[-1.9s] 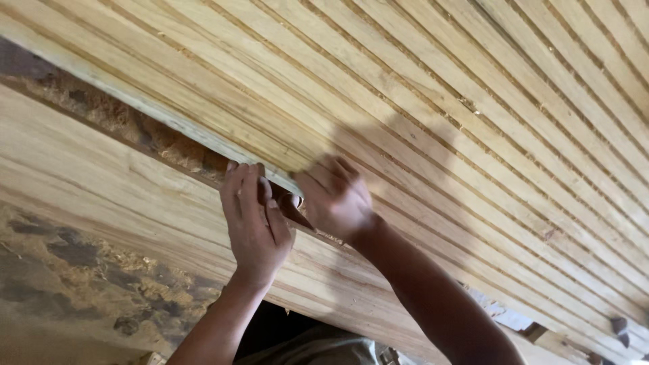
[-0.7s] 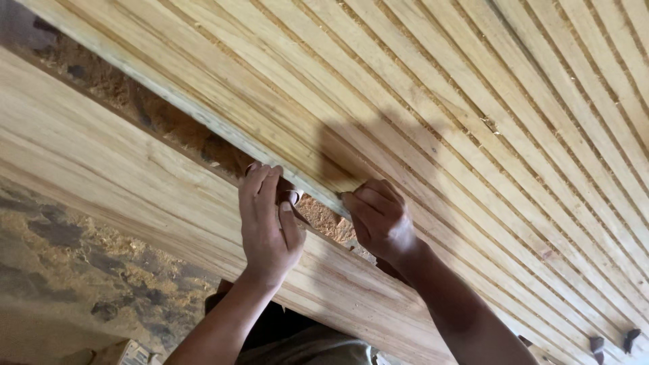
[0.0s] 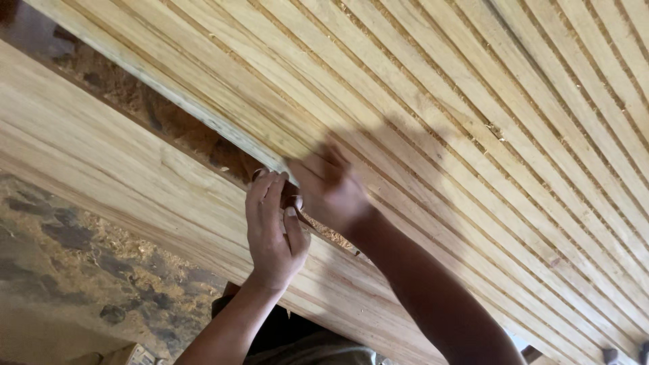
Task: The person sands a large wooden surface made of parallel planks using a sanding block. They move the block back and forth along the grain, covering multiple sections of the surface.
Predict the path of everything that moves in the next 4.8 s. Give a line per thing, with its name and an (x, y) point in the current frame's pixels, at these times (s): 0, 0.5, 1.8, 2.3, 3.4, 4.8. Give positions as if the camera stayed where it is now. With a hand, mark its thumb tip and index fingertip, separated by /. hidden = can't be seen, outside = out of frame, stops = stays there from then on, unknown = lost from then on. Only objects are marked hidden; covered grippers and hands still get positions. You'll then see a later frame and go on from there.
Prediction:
small dark sanding block: (290, 163) (362, 207) (323, 182) (302, 169) (225, 115) (229, 123)
left hand: (283, 206)/(278, 175) (279, 209)/(271, 176) (286, 204)/(285, 174) (279, 213)/(263, 178) (240, 182)/(227, 146) (244, 184)/(231, 151)
right hand: (299, 161)/(286, 158) (366, 212)/(363, 205) (325, 178)/(321, 185) (307, 170)/(303, 169) (230, 124)/(229, 123) (242, 126)/(237, 128)

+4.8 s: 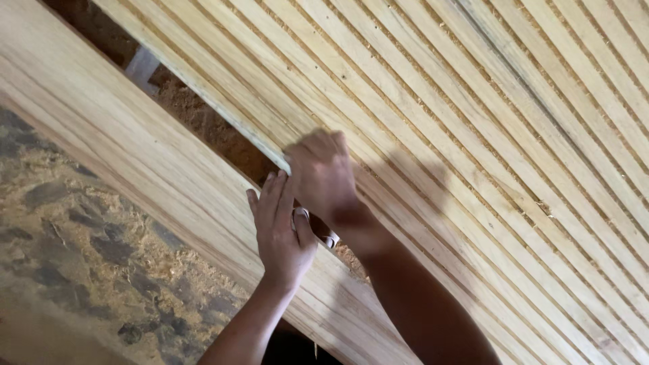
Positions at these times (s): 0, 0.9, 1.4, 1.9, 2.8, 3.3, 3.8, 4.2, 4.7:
small dark sanding block: (289, 152) (292, 155) (291, 155) (309, 172) (303, 164) (374, 220) (352, 206) (322, 187) (315, 179)
left hand: (295, 210)/(287, 178) (295, 208)/(291, 179) (295, 212)/(291, 179) (296, 212)/(293, 179) (295, 212)/(293, 182) stops
right hand: (300, 157)/(295, 158) (300, 158)/(296, 162) (292, 153)/(289, 157) (311, 169)/(307, 171) (304, 166)/(302, 166) (377, 227)/(379, 220) (354, 207)/(352, 205) (324, 191)/(322, 187) (316, 183)/(311, 175)

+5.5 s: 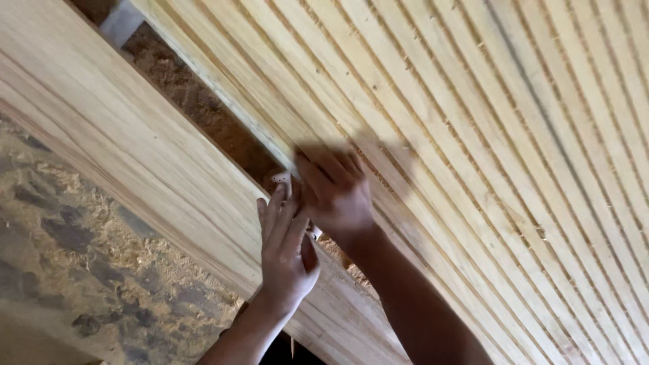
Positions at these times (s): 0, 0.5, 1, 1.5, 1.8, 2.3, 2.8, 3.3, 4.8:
small dark sanding block: (299, 152) (315, 141) (340, 157) (321, 150) (307, 130) (314, 136) (293, 107) (268, 93) (266, 79)
right hand: (309, 174)/(301, 164) (318, 142)/(310, 138) (347, 164)/(341, 159) (328, 160)/(314, 143) (313, 141)/(306, 141) (316, 143)/(311, 135) (298, 118)/(289, 117) (273, 98)/(267, 97) (270, 104)/(260, 85)

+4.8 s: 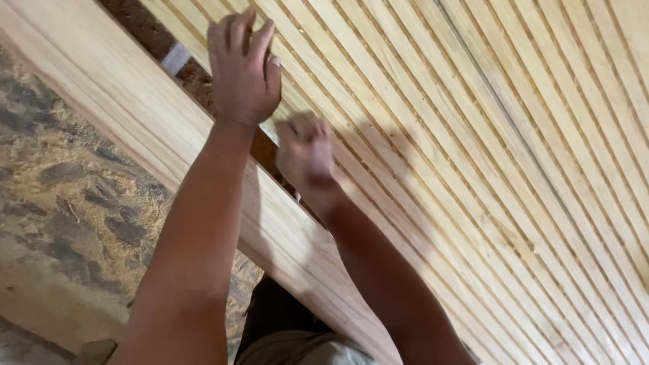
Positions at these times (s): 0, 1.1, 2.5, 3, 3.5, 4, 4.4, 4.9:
small dark sanding block: (287, 126) (308, 141) (411, 231) (377, 207) (300, 126) (314, 143) (376, 214) (311, 143)
left hand: (272, 48)/(266, 19) (271, 45)/(266, 10) (273, 36)/(276, 2) (270, 33)/outside (272, 36)/(278, 0) (268, 37)/(273, 0) (271, 40)/(276, 2) (275, 46)/(283, 12)
right hand: (291, 145)/(282, 131) (309, 157)/(303, 146) (412, 237)/(408, 234) (376, 207)/(372, 200) (308, 151)/(305, 140) (321, 161)/(317, 145) (380, 207)/(377, 204) (320, 166)/(313, 148)

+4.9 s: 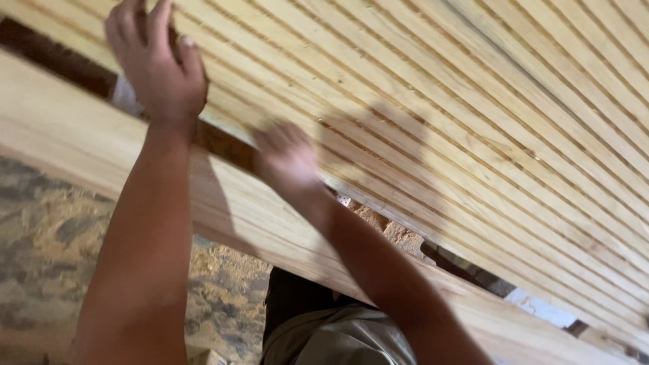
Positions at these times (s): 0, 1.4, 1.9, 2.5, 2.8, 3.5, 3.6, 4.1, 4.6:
small dark sanding block: (258, 134) (353, 182) (432, 197) (370, 163) (352, 163) (294, 141) (333, 158) (327, 155) (309, 144)
left hand: (180, 47)/(169, 9) (181, 40)/(168, 6) (171, 45)/(156, 11) (189, 49)/(171, 17) (182, 47)/(167, 15) (194, 59)/(177, 30) stops
right hand: (276, 154)/(261, 139) (369, 193)/(369, 195) (439, 199)/(438, 200) (371, 163)/(369, 158) (360, 167)/(357, 163) (310, 146)/(303, 147) (334, 157)/(324, 157) (322, 152)/(319, 155) (304, 145)/(300, 149)

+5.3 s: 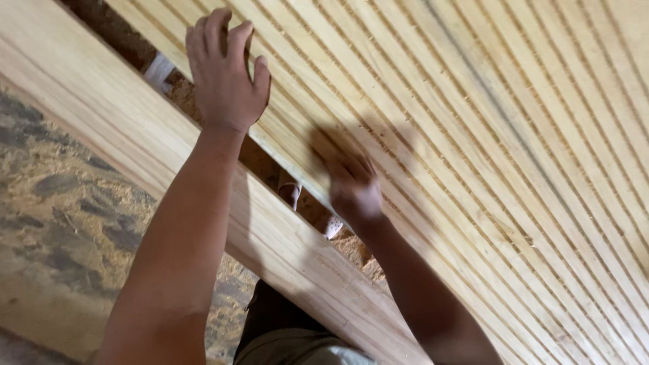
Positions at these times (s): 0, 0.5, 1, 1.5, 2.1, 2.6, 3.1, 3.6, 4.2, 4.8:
small dark sanding block: (331, 162) (327, 161) (337, 168) (328, 160) (308, 137) (365, 190) (351, 174) (354, 188) stops
left hand: (259, 58)/(247, 29) (255, 57)/(251, 28) (250, 55)/(253, 28) (247, 56)/(249, 27) (249, 54)/(252, 27) (251, 54)/(258, 30) (248, 51)/(256, 30) (251, 51)/(256, 28) (251, 50)/(255, 27) (244, 47)/(251, 26)
right hand: (332, 163)/(325, 160) (326, 156)/(318, 157) (336, 163)/(329, 166) (327, 153)/(317, 152) (309, 139)/(304, 135) (363, 188)/(354, 185) (347, 171)/(343, 177) (354, 184)/(343, 180) (350, 191)/(349, 183) (357, 194)/(352, 186)

